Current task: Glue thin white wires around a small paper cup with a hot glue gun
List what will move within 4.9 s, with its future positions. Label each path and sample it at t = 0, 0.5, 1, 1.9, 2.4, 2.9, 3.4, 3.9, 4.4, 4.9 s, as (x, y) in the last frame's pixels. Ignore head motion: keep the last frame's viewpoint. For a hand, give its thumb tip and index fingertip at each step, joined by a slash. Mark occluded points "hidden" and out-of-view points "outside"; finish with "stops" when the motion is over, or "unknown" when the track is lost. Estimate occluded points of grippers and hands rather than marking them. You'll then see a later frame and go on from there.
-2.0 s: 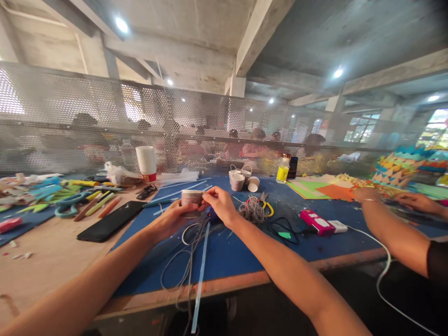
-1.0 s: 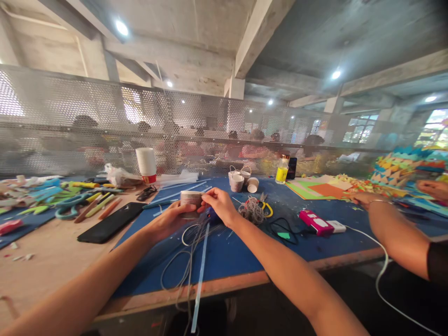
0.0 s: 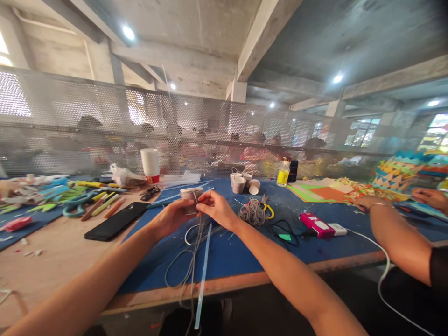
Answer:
blue hot glue gun: hidden hidden (216, 215) (226, 189) (215, 201) (216, 198) (215, 202) (213, 215) (212, 218) (214, 220)
long gray twine strand: (194, 247) (194, 250) (193, 254) stops
left hand: (193, 203)/(200, 200) (195, 200)/(200, 201) (195, 201)/(200, 198) (191, 201)/(198, 195) (195, 204)/(202, 198) (198, 204)/(201, 197) (196, 200)/(190, 192) stops
right hand: (196, 206)/(200, 202) (198, 203)/(198, 206) (219, 209)/(222, 210) (221, 195)/(223, 195) (211, 210)/(216, 210) (217, 207)/(219, 201) (219, 213)/(224, 202) (219, 223)/(221, 212) (219, 218)/(221, 213) (256, 207)/(258, 211)

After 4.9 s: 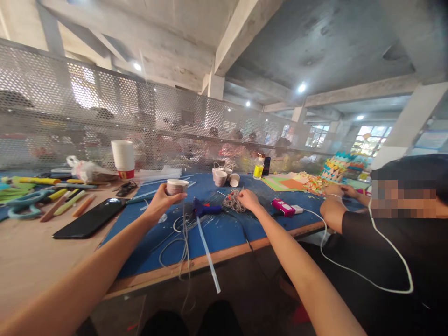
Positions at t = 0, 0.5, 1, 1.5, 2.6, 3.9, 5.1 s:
red and yellow scissors: (246, 197) (246, 199) (245, 200) (254, 198) (240, 170) (206, 193) (208, 197)
tangled bundle of twine: (234, 202) (245, 201) stops
left hand: (188, 193)/(177, 186) (188, 193)/(177, 186) (187, 193)/(178, 186) (187, 193)/(177, 186) (186, 192)/(178, 187) (182, 191)/(187, 190) (185, 195)/(189, 191)
right hand: (237, 196)/(239, 200) (244, 188)/(245, 188) (243, 198)/(245, 194) (257, 194)/(258, 190) (236, 168)/(237, 170) (207, 202)/(208, 191) (208, 203)/(210, 195)

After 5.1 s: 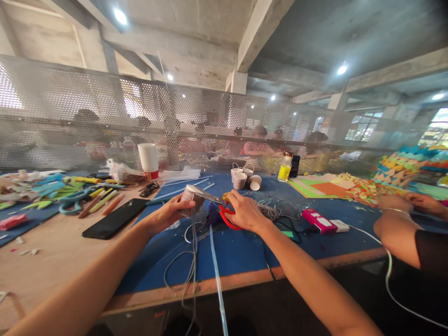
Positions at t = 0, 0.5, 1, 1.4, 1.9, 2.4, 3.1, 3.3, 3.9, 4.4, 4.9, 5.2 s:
right hand: (223, 211)/(225, 201) (223, 212)/(226, 202) (223, 213)/(227, 205) (224, 214)/(228, 206) (224, 214)/(229, 210) (223, 213)/(228, 210) (223, 214)/(227, 210) (224, 214)/(227, 210) (222, 214)/(227, 208) stops

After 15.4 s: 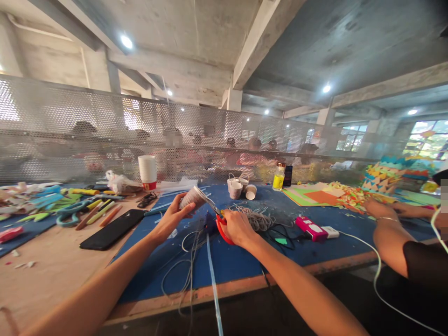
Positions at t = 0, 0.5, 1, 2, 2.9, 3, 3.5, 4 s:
left hand: (195, 203)/(192, 195) (197, 205)/(193, 197) (196, 205)/(192, 195) (193, 202)/(192, 197) (188, 197)/(190, 194) (189, 198)/(190, 195) stops

